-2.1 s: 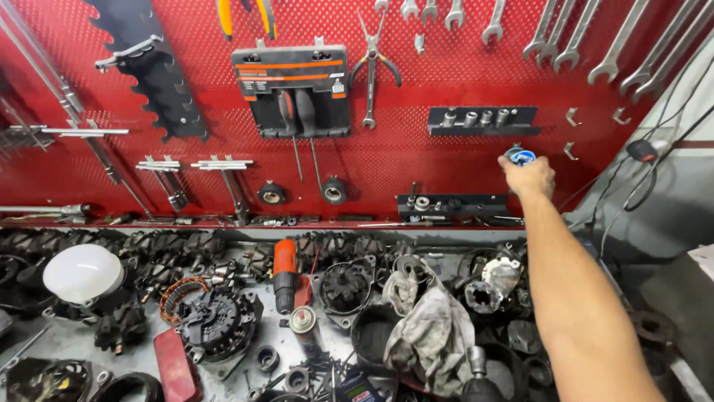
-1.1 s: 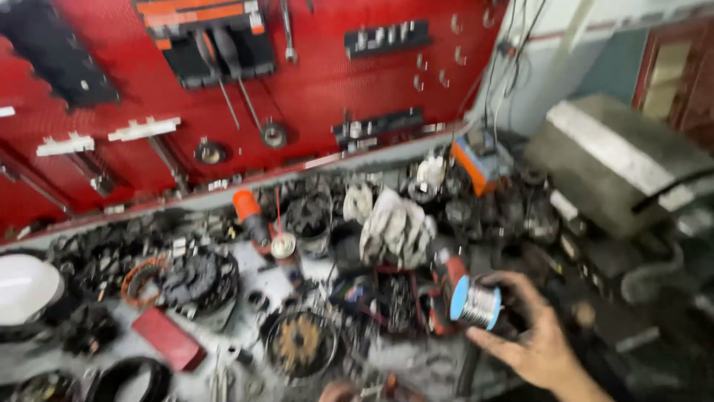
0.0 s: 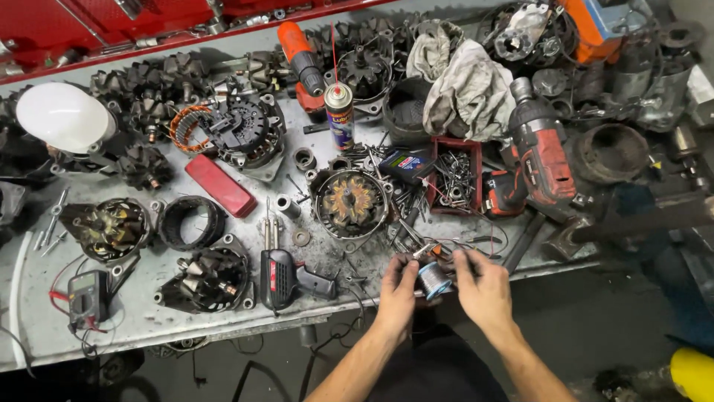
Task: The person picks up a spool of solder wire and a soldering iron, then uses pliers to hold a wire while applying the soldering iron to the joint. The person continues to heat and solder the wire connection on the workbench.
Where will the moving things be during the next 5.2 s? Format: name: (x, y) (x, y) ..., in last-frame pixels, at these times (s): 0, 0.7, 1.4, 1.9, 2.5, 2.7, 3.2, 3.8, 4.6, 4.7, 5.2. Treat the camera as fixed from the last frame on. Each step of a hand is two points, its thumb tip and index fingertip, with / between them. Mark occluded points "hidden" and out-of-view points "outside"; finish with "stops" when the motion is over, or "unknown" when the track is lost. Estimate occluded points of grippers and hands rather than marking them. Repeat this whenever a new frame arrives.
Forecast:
blue spool of solder wire: (434, 279) (425, 289) (420, 304) (454, 290) (416, 261) (412, 259) (438, 228) (438, 295) (442, 237) (443, 239) (448, 276)
thin wire with metal terminal: (419, 252) (407, 265) (394, 277) (362, 294) (363, 311) (370, 304) (367, 280) (359, 228) (342, 121) (341, 101) (407, 237)
left hand: (414, 264)/(418, 261) (408, 259)/(413, 260) (391, 294)/(394, 288) (359, 307)/(362, 297) (360, 327)/(363, 318) (364, 320)/(367, 312) (358, 292)/(361, 289) (345, 262)/(348, 257) (332, 138)/(331, 127) (330, 120)/(331, 110) (393, 244)/(398, 238)
right hand: (457, 257)/(455, 257) (491, 231)/(481, 238) (425, 314)/(423, 287) (442, 311)/(443, 276) (410, 264)/(410, 249) (416, 245)/(414, 240) (446, 217)/(441, 208) (417, 285)/(423, 277) (430, 225)/(436, 220) (429, 229)/(435, 225) (433, 264)/(437, 252)

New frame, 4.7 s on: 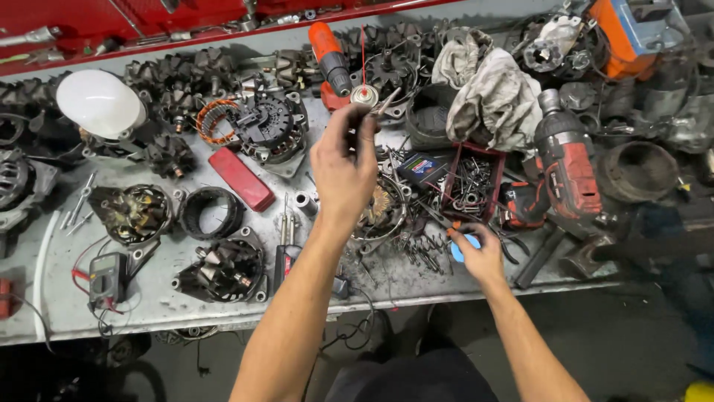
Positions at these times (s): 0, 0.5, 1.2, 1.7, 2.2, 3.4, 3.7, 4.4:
blue spool of solder wire: (464, 247) (470, 285) (462, 297) (458, 303) (439, 313) (433, 321) (439, 314) (477, 291)
thin wire with metal terminal: (386, 103) (432, 243) (439, 281) (436, 286) (419, 298) (410, 305) (413, 300) (454, 279)
left hand: (373, 122)/(376, 111) (418, 249)/(423, 243) (428, 287)/(433, 273) (429, 291)/(430, 284) (418, 300)/(415, 296) (394, 339)/(395, 323) (397, 315)/(400, 306) (438, 286)/(438, 278)
right hand: (451, 237)/(457, 233) (456, 271)/(459, 260) (449, 277)/(453, 275) (442, 280)/(449, 279) (421, 292)/(429, 290) (421, 298)/(429, 301) (423, 293)/(431, 296) (465, 278)/(472, 276)

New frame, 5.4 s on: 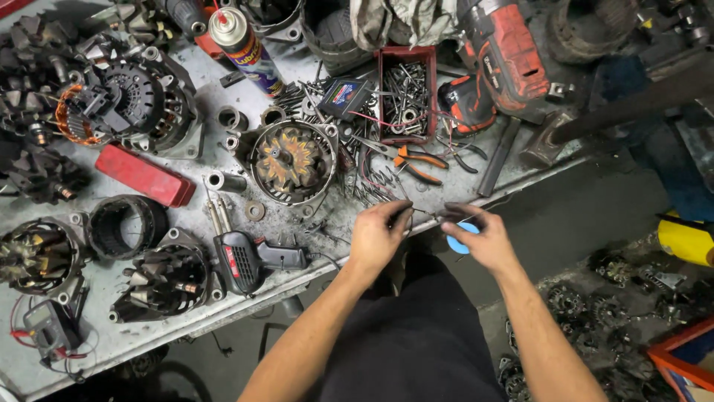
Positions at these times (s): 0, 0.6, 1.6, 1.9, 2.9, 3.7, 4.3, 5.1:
blue spool of solder wire: (462, 237) (461, 253) (449, 274) (446, 277) (446, 253) (447, 211) (448, 205) (446, 212)
thin wire with metal terminal: (430, 214) (428, 237) (416, 257) (415, 264) (410, 243) (416, 214) (421, 206) (426, 212)
left hand: (409, 214)/(410, 207) (414, 245)/(419, 239) (412, 263)/(409, 255) (410, 262)/(408, 262) (377, 266)/(369, 250) (404, 245)/(399, 230) (460, 278)/(454, 258) (294, 266)/(287, 281)
right hand: (442, 230)/(447, 211) (440, 244)/(440, 237) (427, 267)/(425, 261) (424, 274)/(424, 266) (425, 250)/(426, 241) (431, 214)/(429, 206) (438, 209)/(438, 198) (438, 214)/(438, 207)

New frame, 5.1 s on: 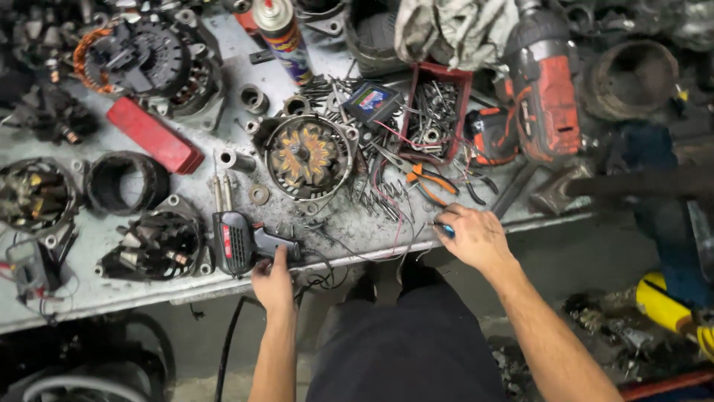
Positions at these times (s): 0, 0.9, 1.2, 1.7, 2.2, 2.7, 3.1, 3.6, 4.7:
blue spool of solder wire: (445, 230) (450, 231) (452, 235) (447, 246) (441, 243) (446, 259) (454, 257) (428, 254) (385, 260)
black soldering gun: (234, 241) (233, 260) (155, 377) (174, 370) (261, 349) (326, 330) (358, 307) (317, 294) (245, 305)
thin wire with metal terminal: (425, 226) (426, 231) (431, 234) (424, 239) (422, 235) (421, 244) (423, 246) (387, 244) (366, 238)
left hand: (284, 246)/(275, 259) (268, 281)/(266, 282) (245, 360)/(202, 347) (258, 365)/(248, 332) (316, 356)/(302, 330) (362, 331)/(356, 299) (386, 313)/(384, 297) (330, 295)/(324, 271) (284, 311)/(269, 268)
right hand: (437, 231)/(438, 223) (440, 235)/(439, 227) (440, 237)/(441, 226) (431, 245)/(435, 235) (431, 244)/(435, 232) (431, 255)/(431, 243) (438, 257)/(437, 245) (404, 259)/(400, 243) (370, 255)/(370, 240)

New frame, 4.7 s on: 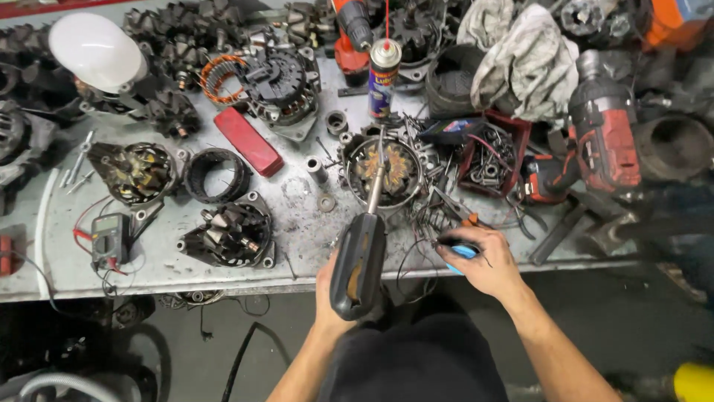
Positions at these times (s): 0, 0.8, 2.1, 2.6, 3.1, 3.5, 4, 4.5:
blue spool of solder wire: (461, 255) (470, 255) (492, 244) (503, 215) (494, 208) stops
black soldering gun: (358, 264) (376, 272) (375, 262) (367, 266) (359, 272) (352, 272) stops
orange-handled needle-nose pliers: (469, 219) (469, 219) (469, 219) (469, 219) (469, 219) (469, 219) (470, 216) (485, 209)
thin wire with metal terminal: (431, 242) (434, 253) (426, 256) stops
left hand: (372, 286)/(361, 247) (404, 287)/(399, 270) (403, 270)/(398, 258) (400, 275)/(395, 270) (391, 282)/(385, 268) (388, 285)/(382, 278) stops
right hand: (443, 251)/(444, 238) (448, 267)/(441, 249) (471, 258)/(466, 239) (486, 220)/(492, 208) (499, 218)/(512, 233) (470, 242)/(475, 207) (471, 236)/(485, 210) (502, 218)/(497, 201)

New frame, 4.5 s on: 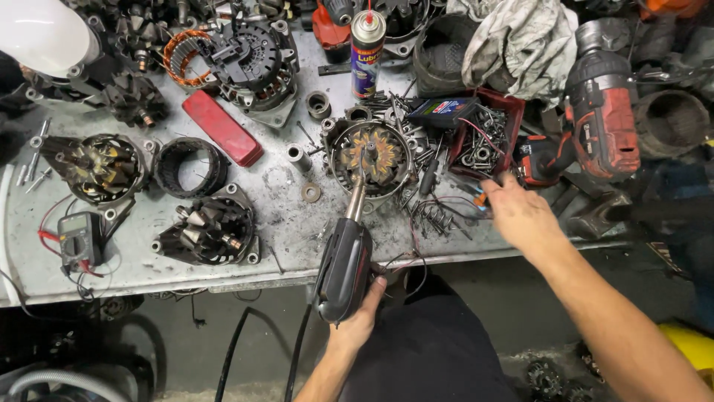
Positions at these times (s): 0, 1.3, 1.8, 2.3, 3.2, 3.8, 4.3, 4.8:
black soldering gun: (344, 267) (338, 291) (339, 294) (341, 301) (342, 299) (340, 292) (318, 302) (357, 318)
orange-handled needle-nose pliers: (480, 198) (451, 319) (449, 318) (436, 312) (434, 309) (433, 316) (457, 310) (508, 309)
thin wire with metal terminal: (417, 255) (417, 255) (417, 255) (417, 255) (411, 245) (409, 254) (441, 248) (495, 246)
left hand: (380, 281)/(373, 271) (382, 289)/(377, 272) (385, 288)/(380, 272) (387, 289)/(379, 272) (386, 289)/(380, 272) (385, 290)/(379, 268) (363, 304)/(352, 278) (396, 324)/(397, 299)
right hand: (497, 204)/(491, 187) (438, 339)/(438, 293) (440, 334)/(435, 308) (431, 328)/(424, 308) (425, 321)/(424, 305) (424, 328)/(422, 312) (444, 322)/(441, 309) (489, 314)/(486, 302)

